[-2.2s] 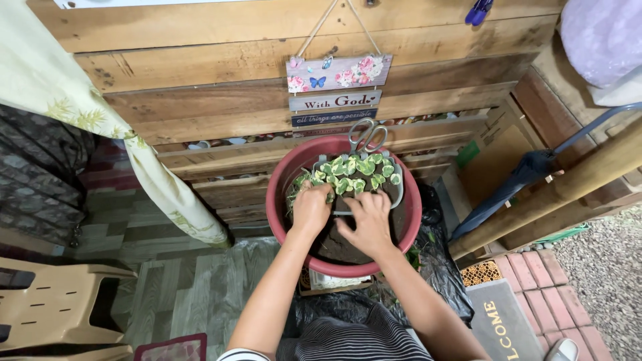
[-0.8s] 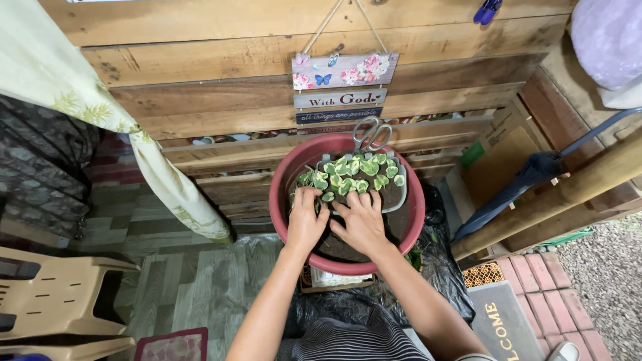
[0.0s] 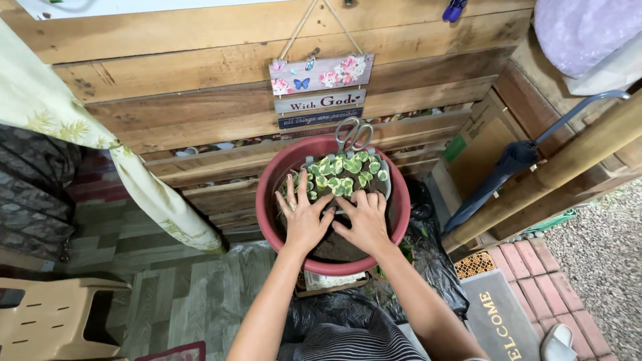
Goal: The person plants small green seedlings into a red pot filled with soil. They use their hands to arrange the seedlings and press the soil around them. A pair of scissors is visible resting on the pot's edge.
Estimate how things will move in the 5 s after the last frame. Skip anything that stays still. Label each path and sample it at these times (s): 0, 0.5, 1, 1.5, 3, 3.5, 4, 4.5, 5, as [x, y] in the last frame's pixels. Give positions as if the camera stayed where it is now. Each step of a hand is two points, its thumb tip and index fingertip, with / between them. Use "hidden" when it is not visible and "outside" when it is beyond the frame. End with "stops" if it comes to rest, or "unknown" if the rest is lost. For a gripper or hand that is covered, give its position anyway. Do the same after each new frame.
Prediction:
left hand: [332, 211]/[330, 196] [336, 212]/[334, 205] [337, 211]/[334, 203] [354, 212]/[344, 191] [386, 203]/[366, 187] [388, 196]/[375, 178] [369, 194]/[361, 183] [273, 201]/[279, 197] [286, 197]/[288, 195]
right hand: [334, 225]/[338, 197] [338, 226]/[342, 202] [360, 224]/[366, 202] [349, 218]/[358, 183] [380, 204]/[386, 182] [381, 199]/[379, 180] [378, 200]/[379, 180] [356, 220]/[354, 203] [356, 224]/[355, 209]

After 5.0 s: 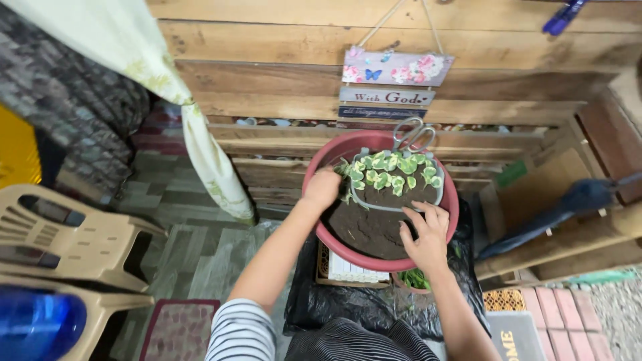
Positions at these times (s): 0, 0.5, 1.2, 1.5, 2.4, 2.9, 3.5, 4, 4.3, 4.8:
small variegated seedling: hidden [341, 187] [391, 208] [415, 207] [417, 194] [418, 184] [420, 186] [422, 191] [421, 187] [427, 187]
left hand: [331, 184]/[333, 182] [340, 183]/[347, 184] [382, 208]/[384, 207] [402, 212]/[412, 198] [406, 200]/[404, 197] [410, 192]/[405, 192] [411, 196]/[408, 196] [408, 200]/[409, 195] [403, 210]/[405, 202] [416, 216]/[411, 202]
right hand: [402, 225]/[405, 209] [404, 226]/[406, 211] [407, 223]/[407, 209] [414, 225]/[417, 219] [419, 223]/[425, 205] [413, 218]/[418, 196] [418, 217]/[423, 197] stops

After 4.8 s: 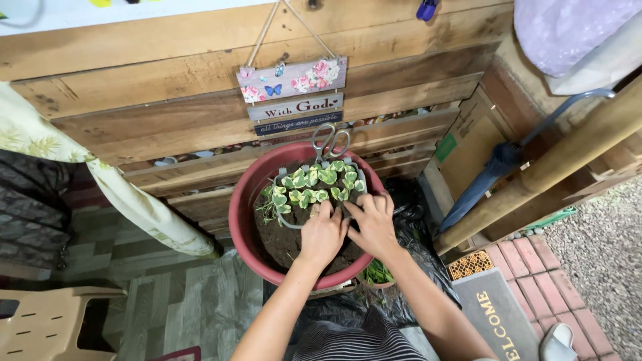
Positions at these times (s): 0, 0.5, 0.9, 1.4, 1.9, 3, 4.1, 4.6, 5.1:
left hand: [346, 222]/[339, 210] [347, 222]/[340, 208] [349, 224]/[347, 205] [348, 223]/[346, 205] [347, 222]/[346, 201] [344, 228]/[349, 211] [350, 216]/[351, 204] [343, 232]/[336, 215] [283, 222]/[282, 206]
right hand: [349, 227]/[348, 205] [355, 229]/[360, 201] [354, 228]/[360, 199] [355, 227]/[352, 202] [356, 225]/[355, 202] [363, 224]/[357, 206] [372, 221]/[365, 200] [368, 223]/[354, 208] [345, 224]/[332, 211]

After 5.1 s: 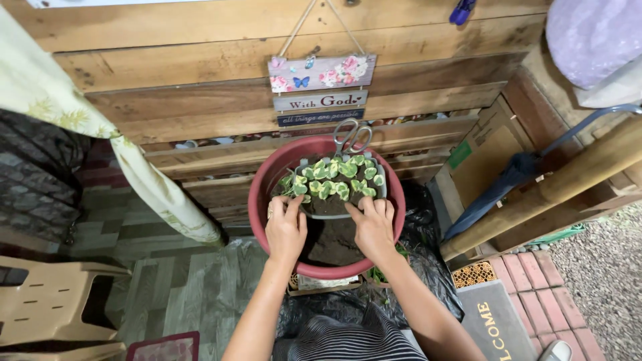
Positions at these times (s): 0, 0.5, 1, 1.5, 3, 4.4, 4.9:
left hand: [300, 213]/[300, 197] [281, 196]/[267, 179] [288, 188]/[283, 175] [259, 180]/[273, 166] [264, 192]/[289, 177] [267, 205]/[275, 194] [286, 191]/[290, 180]
right hand: [360, 220]/[348, 205] [371, 208]/[378, 184] [370, 190]/[387, 177] [397, 180]/[390, 170] [313, 204]/[306, 200] [355, 223]/[353, 207] [386, 184]/[396, 175]

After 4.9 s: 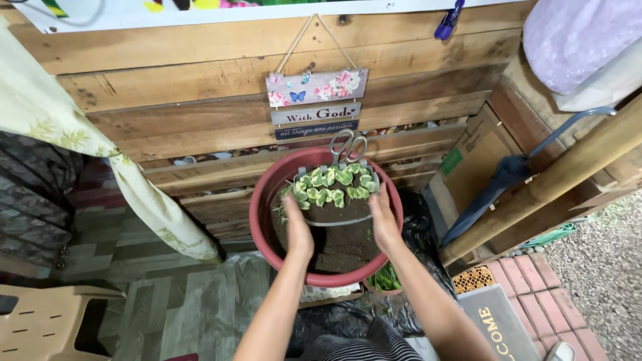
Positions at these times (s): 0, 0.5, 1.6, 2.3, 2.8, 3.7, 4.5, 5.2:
gray plastic planter with seedlings: [337, 195] [336, 193] [336, 195] [340, 192] [340, 192] [362, 174] [350, 177] [340, 188]
bunch of loose plant cuttings: [283, 203] hidden [288, 191] [279, 204] [283, 208] hidden [278, 214] [278, 214]
left hand: [286, 200]/[289, 190] [273, 193]/[280, 181] [283, 203]/[286, 198] [269, 206]/[272, 194] [273, 213]/[279, 202] [300, 194]/[303, 187] [319, 251]/[323, 246] [321, 228]/[326, 221]
right hand: [383, 191]/[391, 182] [355, 222]/[350, 205] [345, 225]/[345, 220] [366, 216]/[371, 212] [358, 208]/[350, 206] [395, 191]/[383, 193] [368, 198]/[358, 189] [356, 212]/[346, 208]

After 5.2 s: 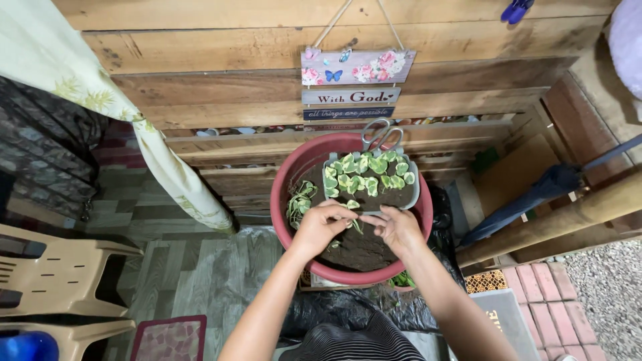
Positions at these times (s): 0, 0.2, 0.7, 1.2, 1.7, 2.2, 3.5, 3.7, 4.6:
small variegated seedling: [352, 210] [355, 205] [367, 216] [337, 204] [354, 203] [362, 208] stops
left hand: [347, 224]/[354, 216] [350, 218]/[356, 211] [366, 225]/[360, 202] [341, 212]/[338, 203] [351, 209]/[350, 201] [354, 215]/[356, 208] [353, 222]/[349, 208] [357, 223]/[357, 207] [365, 227]/[360, 220]
right hand: [384, 208]/[374, 203] [385, 213]/[374, 211] [373, 232]/[370, 229] [376, 225]/[378, 213] [372, 225]/[368, 215] [373, 224]/[372, 212] [376, 223]/[373, 209] [377, 223]/[372, 205] [378, 230]/[377, 210]

